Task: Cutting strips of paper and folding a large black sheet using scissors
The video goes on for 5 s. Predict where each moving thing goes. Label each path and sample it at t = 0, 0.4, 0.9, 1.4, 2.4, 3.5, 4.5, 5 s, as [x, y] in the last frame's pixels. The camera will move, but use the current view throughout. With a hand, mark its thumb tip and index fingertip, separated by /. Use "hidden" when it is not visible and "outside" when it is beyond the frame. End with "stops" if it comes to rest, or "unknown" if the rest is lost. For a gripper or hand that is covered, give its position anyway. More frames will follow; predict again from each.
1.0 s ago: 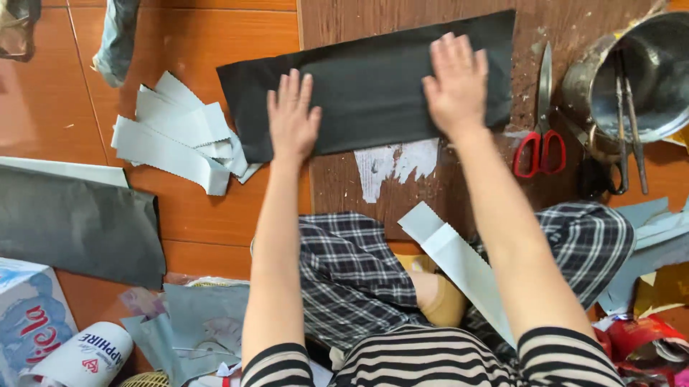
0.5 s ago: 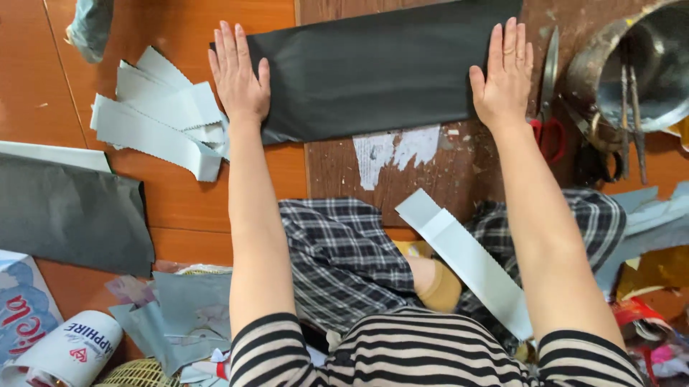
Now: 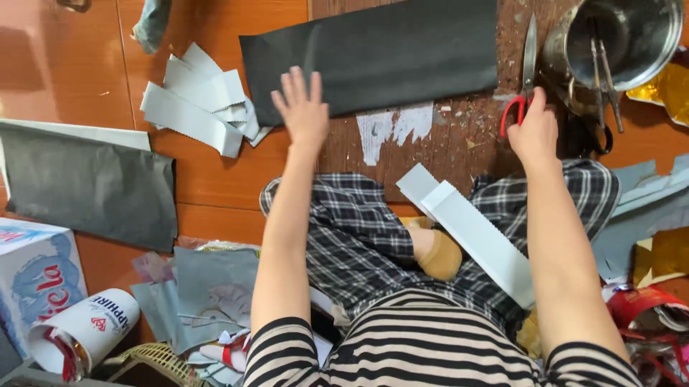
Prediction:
large folded black paper sheet: [371, 57] [371, 57] [363, 73] [365, 72] [336, 64] [403, 73] [394, 75] [388, 74]
red-handled scissors: [525, 91] [430, 172] [413, 155] [406, 141] [421, 68] [410, 154] [412, 113] [417, 86]
left hand: [329, 104]/[315, 75] [394, 124]/[397, 122] [378, 107]/[379, 119] [376, 108]/[373, 122] [378, 104]/[376, 117] [386, 113]/[381, 120] [384, 122]/[376, 126] [389, 119]/[386, 124]
right hand: [517, 125]/[538, 89] [430, 163]/[417, 168] [406, 164]/[404, 158] [406, 145]/[401, 153] [403, 100]/[412, 85] [401, 160]/[397, 168] [401, 108]/[397, 130] [396, 89]/[401, 104]

